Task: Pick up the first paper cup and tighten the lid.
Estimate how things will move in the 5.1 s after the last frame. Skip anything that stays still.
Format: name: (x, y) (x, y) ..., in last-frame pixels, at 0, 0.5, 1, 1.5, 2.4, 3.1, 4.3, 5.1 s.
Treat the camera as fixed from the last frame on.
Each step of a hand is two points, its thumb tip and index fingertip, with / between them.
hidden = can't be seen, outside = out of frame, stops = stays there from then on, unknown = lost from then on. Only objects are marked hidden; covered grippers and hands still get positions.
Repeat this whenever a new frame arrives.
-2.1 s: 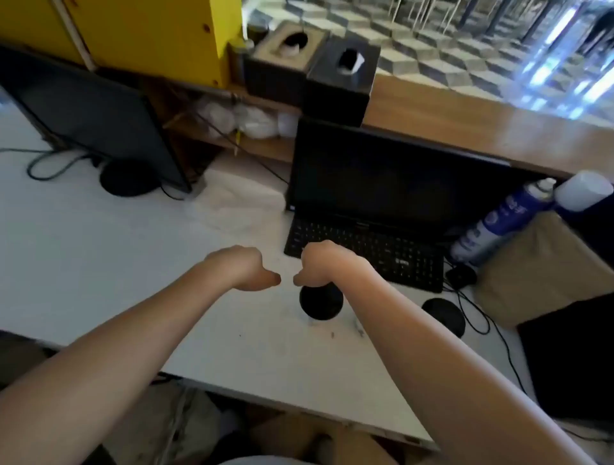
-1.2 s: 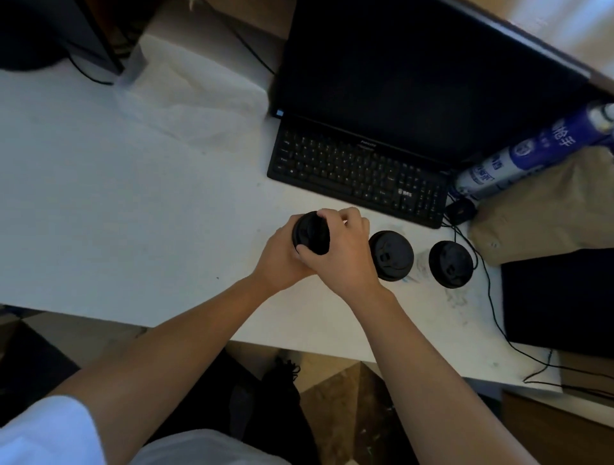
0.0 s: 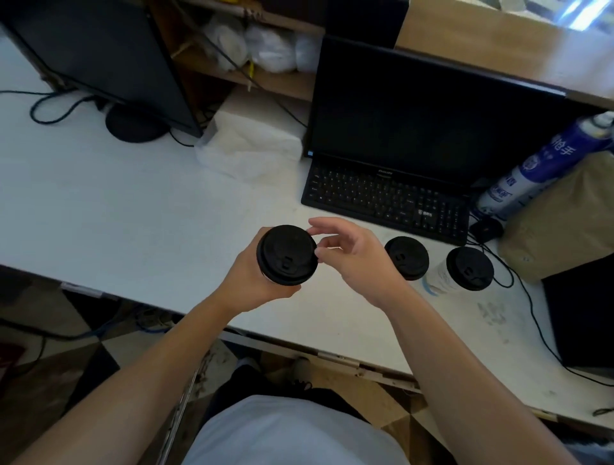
white paper cup with black lid and blue base: (286, 259) (309, 252) (327, 261) (320, 241) (321, 225) (329, 236) (320, 235) (320, 254)
left hand: (301, 286)/(290, 234) (321, 279)/(305, 228) (336, 283)/(339, 241) (347, 266)/(319, 215) (336, 242)/(309, 199) (344, 263)/(336, 207) (335, 259)/(329, 211) (302, 270)/(315, 239)
right hand: (322, 251)/(311, 224) (303, 241)/(323, 242) (316, 233)/(329, 223) (314, 222)/(332, 216) (308, 222)/(334, 193) (325, 239)/(326, 188) (337, 194)/(331, 196) (342, 244)/(335, 234)

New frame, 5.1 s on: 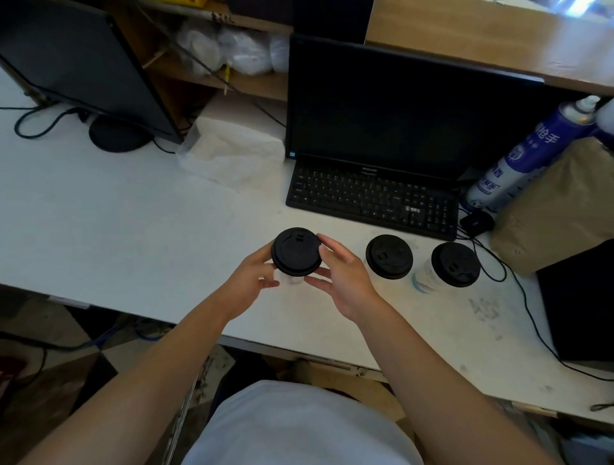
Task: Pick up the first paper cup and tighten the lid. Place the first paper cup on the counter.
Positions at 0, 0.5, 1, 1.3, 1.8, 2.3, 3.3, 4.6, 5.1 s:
white paper cup with black lid and blue base: (296, 257) (294, 258) (292, 259) (294, 259) (295, 258) (295, 260) (294, 258) (294, 257) (284, 265)
left hand: (279, 274)/(293, 242) (267, 244)/(283, 243) (263, 248)/(279, 247) (267, 246)/(281, 245) (269, 245)/(280, 244) (268, 251)/(279, 247) (265, 246)/(266, 255) (268, 242)/(281, 242) (254, 240)/(269, 251)
right hand: (320, 246)/(313, 236) (319, 249)/(309, 245) (317, 252)/(307, 251) (319, 250)/(305, 253) (319, 252)/(308, 251) (320, 250)/(313, 257) (315, 244)/(300, 253) (318, 248)/(303, 248) (289, 267)/(294, 248)

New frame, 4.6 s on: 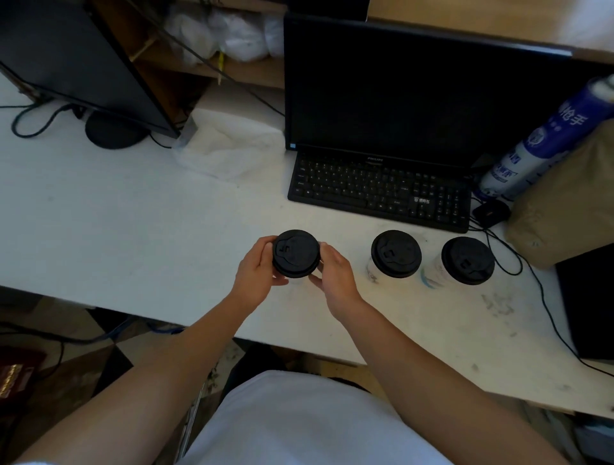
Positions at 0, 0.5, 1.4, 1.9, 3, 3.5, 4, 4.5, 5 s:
white paper cup with black lid and blue base: (296, 256) (285, 264) (289, 261) (271, 238) (298, 187) (285, 199) (254, 217) (253, 233) (259, 228)
left hand: (268, 242)/(282, 241) (254, 239)/(270, 250) (242, 272)/(223, 256) (246, 268)/(217, 249) (244, 267)/(217, 248) (244, 266)/(216, 248) (245, 267)/(216, 249) (245, 267)/(217, 248) (232, 249)/(254, 207)
right hand: (321, 247)/(305, 246) (290, 268)/(296, 246) (290, 288)/(298, 244) (283, 259)/(275, 218) (298, 217)/(287, 208) (276, 213)/(267, 200) (265, 235)/(251, 195) (263, 257)/(261, 216) (266, 251)/(261, 208)

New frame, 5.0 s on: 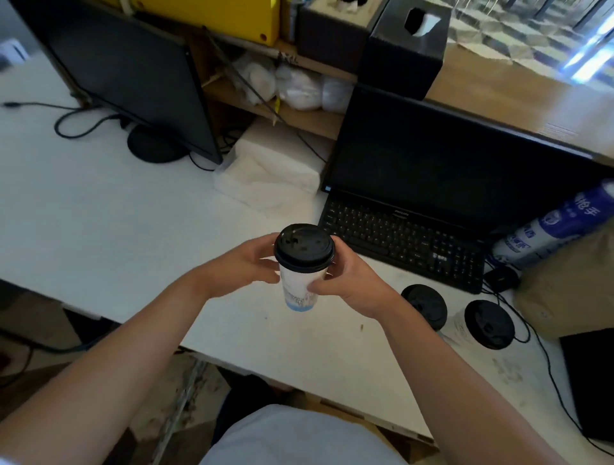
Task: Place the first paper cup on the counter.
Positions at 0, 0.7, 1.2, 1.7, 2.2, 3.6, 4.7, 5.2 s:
white paper cup with black lid and blue base: (303, 266) (312, 238) (331, 235) (338, 228) (383, 200) (467, 81) (466, 87) (466, 87)
left hand: (273, 282)/(300, 245) (301, 254)/(307, 209) (324, 247)/(312, 206) (329, 241)/(325, 198) (406, 210)/(407, 159) (528, 64)/(528, 30) (515, 73)/(492, 25) (461, 207)/(472, 178)
right hand: (309, 290)/(308, 247) (312, 257)/(326, 220) (312, 245)/(337, 218) (331, 241)/(345, 209) (404, 206)/(416, 173) (519, 65)/(533, 34) (524, 81)/(563, 52) (474, 216)/(477, 195)

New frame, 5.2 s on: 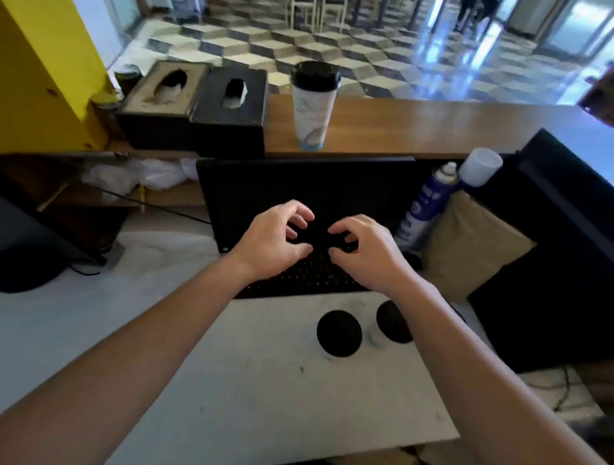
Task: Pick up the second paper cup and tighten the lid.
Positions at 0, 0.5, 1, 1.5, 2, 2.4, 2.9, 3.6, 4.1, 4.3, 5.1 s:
white paper cup with black lid and ink drawing: (339, 336) (339, 336) (339, 336) (339, 333) (313, 371) (324, 403) (327, 402) (313, 355) (331, 388) (330, 383) (328, 344)
left hand: (313, 250)/(313, 222) (285, 384)/(282, 350) (295, 408)/(260, 367) (294, 409)/(261, 369) (300, 380)/(289, 323) (319, 367)/(317, 343) (331, 373)/(304, 361) (319, 330)/(288, 335) (336, 383)/(317, 347) (333, 373)/(315, 342) (335, 321)/(301, 327)
right hand: (330, 250)/(328, 230) (357, 377)/(364, 357) (347, 383)/(365, 345) (323, 362)/(339, 324) (314, 397)/(304, 352) (321, 411)/(296, 381) (308, 416)/(295, 380) (286, 389)/(304, 342) (318, 413)/(302, 371) (309, 408)/(303, 364) (309, 373)/(323, 330)

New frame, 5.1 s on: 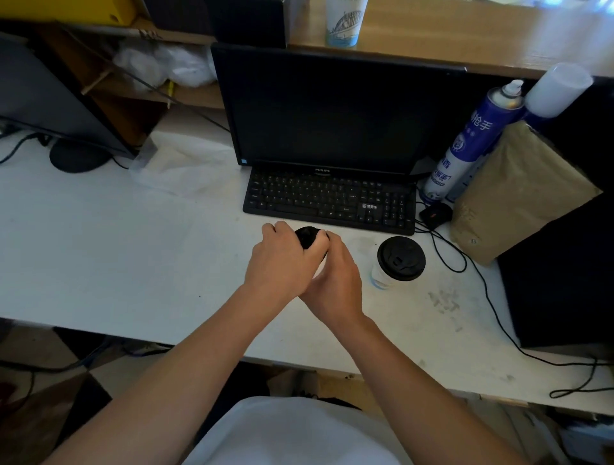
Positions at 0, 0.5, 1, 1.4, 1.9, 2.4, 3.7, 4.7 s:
white paper cup with black lid and ink drawing: (310, 251) (315, 270) (302, 257) (299, 259) (275, 274) (270, 276) (275, 269) (274, 269)
left hand: (321, 229)/(289, 233) (325, 266)/(305, 235) (318, 255)/(288, 232) (264, 240)/(283, 248) (247, 257)/(266, 261) (243, 261)/(264, 265) (245, 259)/(254, 273) (246, 260)/(259, 263)
right hand: (287, 275)/(311, 240) (292, 291)/(297, 253) (279, 290)/(295, 243) (267, 281)/(300, 234) (283, 273)/(282, 260) (294, 266)/(283, 266) (300, 260)/(290, 262) (300, 260)/(287, 257)

